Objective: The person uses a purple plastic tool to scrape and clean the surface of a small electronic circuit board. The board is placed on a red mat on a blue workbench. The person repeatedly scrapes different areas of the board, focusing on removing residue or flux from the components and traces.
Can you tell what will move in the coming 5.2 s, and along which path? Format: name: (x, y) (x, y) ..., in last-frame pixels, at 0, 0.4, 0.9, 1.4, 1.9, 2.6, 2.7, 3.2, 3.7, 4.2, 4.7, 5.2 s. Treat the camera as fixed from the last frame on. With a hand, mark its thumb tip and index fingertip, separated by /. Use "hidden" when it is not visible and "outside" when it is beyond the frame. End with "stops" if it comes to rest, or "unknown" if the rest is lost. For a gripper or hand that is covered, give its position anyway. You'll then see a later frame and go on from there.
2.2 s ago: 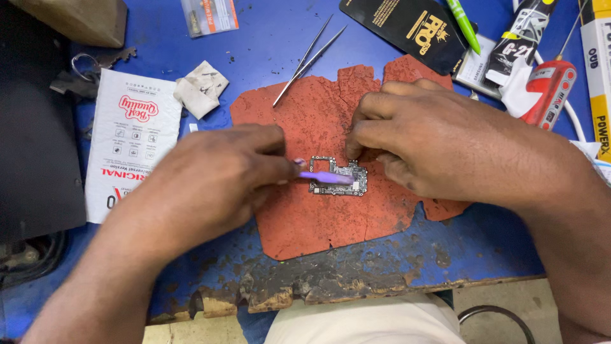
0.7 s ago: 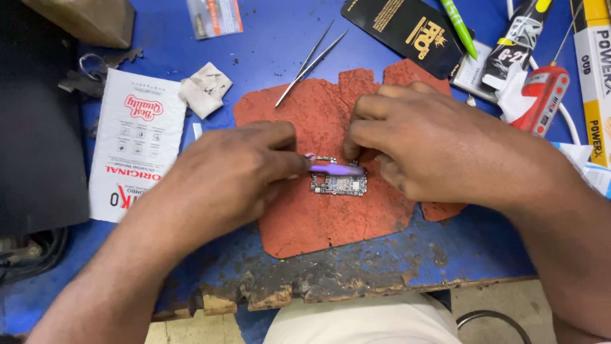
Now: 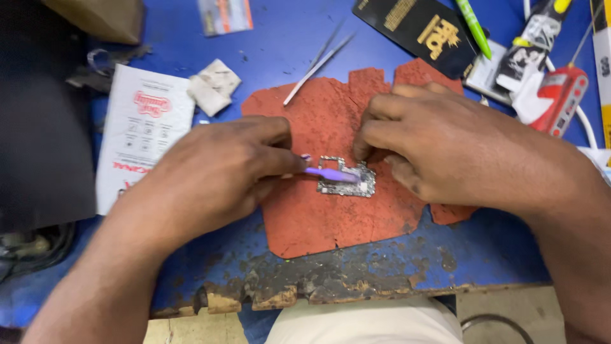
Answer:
purple toothbrush: (319, 172) (318, 173) (330, 189) (315, 177) (324, 182) (307, 184) (320, 187) (328, 187) (345, 186) (332, 181) (315, 166) (332, 169)
left hand: (285, 183)/(300, 171) (279, 183)/(295, 169) (286, 199)/(304, 189) (275, 186)/(290, 173) (289, 198)/(302, 181) (271, 196)/(282, 184) (288, 203)/(294, 194) (294, 200)/(304, 188) (310, 199)/(321, 189) (298, 197)/(311, 182) (277, 175)/(292, 163) (288, 184)/(315, 169)

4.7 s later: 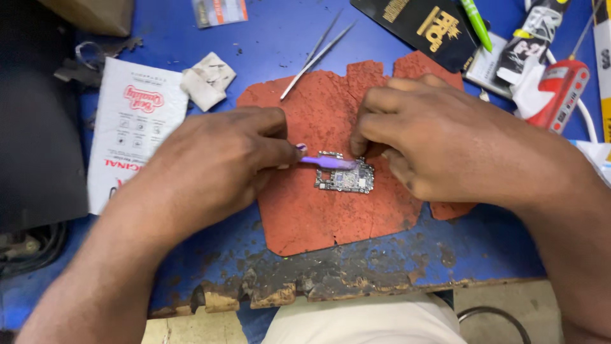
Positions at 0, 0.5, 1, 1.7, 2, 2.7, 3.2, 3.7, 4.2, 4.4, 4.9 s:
purple toothbrush: (314, 161) (331, 164) (345, 168) (333, 177) (322, 173) (316, 174) (340, 186) (334, 184) (334, 181) (328, 173) (343, 170)
left hand: (275, 170)/(291, 157) (286, 179)/(314, 163) (303, 179)/(319, 172) (287, 188)/(301, 182) (290, 187)/(301, 170) (283, 185)/(293, 173) (292, 196)/(316, 185) (287, 194)/(312, 185) (299, 193)/(312, 181) (295, 183)/(306, 170) (296, 180)/(322, 170)

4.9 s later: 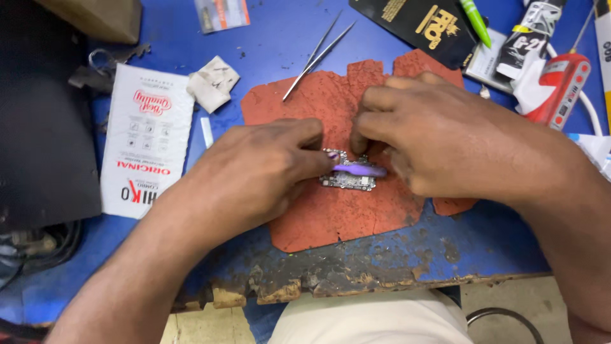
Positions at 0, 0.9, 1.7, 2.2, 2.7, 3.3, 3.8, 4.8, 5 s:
purple toothbrush: (343, 168) (347, 172) (348, 173) (320, 156) (326, 158) (342, 175) (327, 171) (346, 170) (326, 160)
left hand: (297, 180)/(322, 169) (306, 186)/(326, 171) (306, 183)/(328, 170) (283, 164)/(302, 151) (287, 174)/(309, 154) (300, 183)/(319, 171) (287, 182)/(298, 172) (300, 179)/(329, 166) (287, 176)/(307, 159)
right hand: (390, 161)/(366, 150) (390, 162)/(366, 153) (378, 154)/(364, 150) (378, 155)/(359, 148) (379, 151)/(363, 149) (379, 154)/(366, 151) stops

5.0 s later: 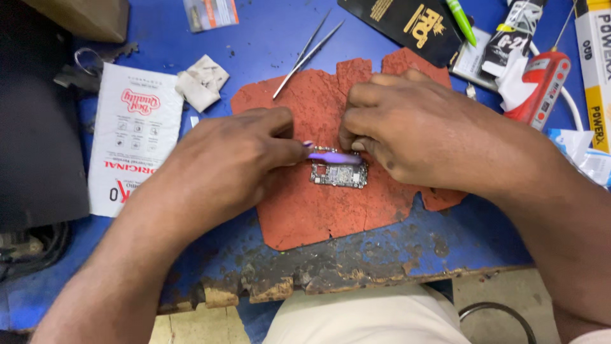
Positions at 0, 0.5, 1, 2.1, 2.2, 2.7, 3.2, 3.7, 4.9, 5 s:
purple toothbrush: (320, 156) (343, 169) (335, 162) (331, 174) (320, 167) (312, 162) (334, 175) (329, 172) (337, 161) (320, 157)
left hand: (281, 171)/(301, 155) (300, 178)/(323, 168) (293, 174)/(318, 160) (281, 184)/(305, 175) (279, 181)/(297, 167) (280, 175)/(296, 160) (287, 181)/(306, 176) (291, 186)/(309, 170) (298, 179)/(315, 163) (289, 171)/(298, 156)

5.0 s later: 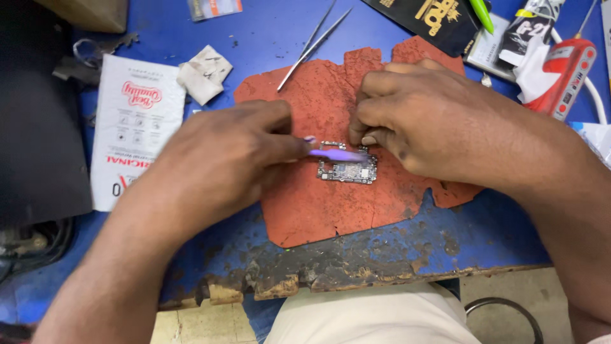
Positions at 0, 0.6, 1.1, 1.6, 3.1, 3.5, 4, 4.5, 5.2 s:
purple toothbrush: (323, 153) (331, 155) (344, 161) (310, 157) (311, 166) (304, 166) (312, 174) (324, 154) (414, 38)
left hand: (290, 168)/(300, 152) (287, 171)/(296, 164) (291, 171)/(315, 163) (271, 164)/(287, 154) (281, 177)/(288, 166) (268, 176)/(283, 164) (273, 185)/(287, 175) (283, 172)/(298, 149) (339, 78)/(340, 56)
right hand: (375, 142)/(359, 141) (376, 141)/(361, 140) (376, 144)/(361, 139) (375, 144)/(359, 141) (372, 145)/(354, 136) (373, 143)/(356, 137) (377, 141)/(359, 139) (373, 138)/(358, 128) (437, 36)/(402, 71)

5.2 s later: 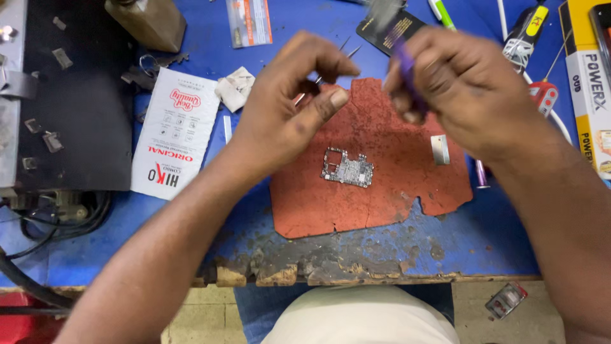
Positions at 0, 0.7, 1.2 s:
purple toothbrush: (405, 65) (377, 66) (375, 68)
left hand: (347, 91)/(349, 75) (323, 126)/(330, 117) (323, 129)/(338, 123)
right hand: (420, 63)/(396, 90) (379, 82)/(395, 64) (378, 85)/(390, 59)

